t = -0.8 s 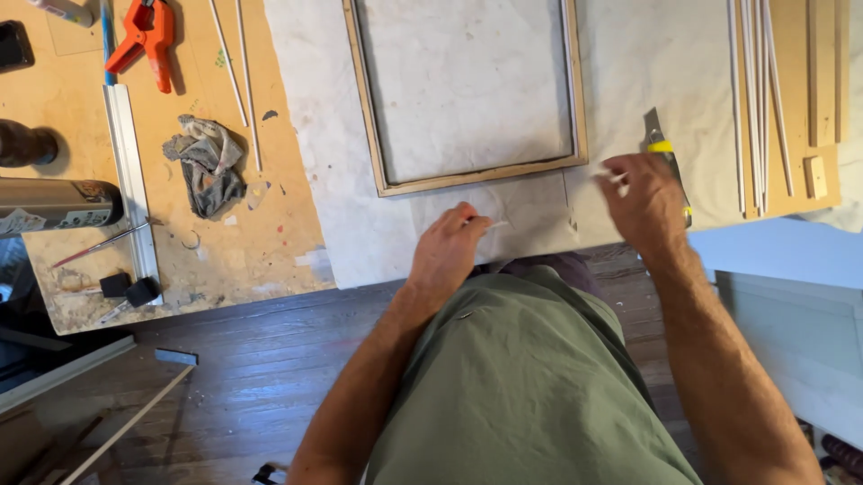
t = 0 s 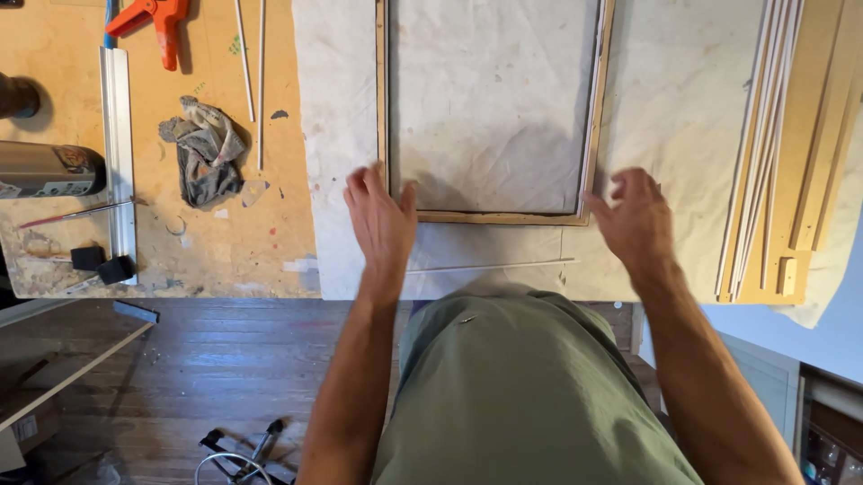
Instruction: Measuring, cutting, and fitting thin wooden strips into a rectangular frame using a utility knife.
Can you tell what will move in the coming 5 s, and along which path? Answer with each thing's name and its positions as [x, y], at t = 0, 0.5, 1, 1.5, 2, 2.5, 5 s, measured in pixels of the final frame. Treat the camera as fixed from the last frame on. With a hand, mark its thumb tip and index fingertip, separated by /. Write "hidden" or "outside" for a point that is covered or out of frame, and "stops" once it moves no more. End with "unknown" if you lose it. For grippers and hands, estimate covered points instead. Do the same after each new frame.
long thin white strip: [387, 94] [386, 90] [378, 82] [361, 81] [360, 94] stops
long thin white strip: [592, 97] [595, 93] [596, 93] [596, 94] [594, 100] [593, 89] [650, 56]
left hand: [411, 187]/[381, 166] [397, 193]/[379, 171] [386, 193]/[382, 191] [368, 198]/[369, 193] [408, 223]/[404, 208] [411, 230]/[401, 206] [468, 114]/[454, 82]
right hand: [582, 197]/[613, 183] [584, 182]/[605, 166] [593, 175]/[610, 160] [593, 171]/[611, 157] [605, 159]/[597, 156] [572, 160]/[590, 152] unknown

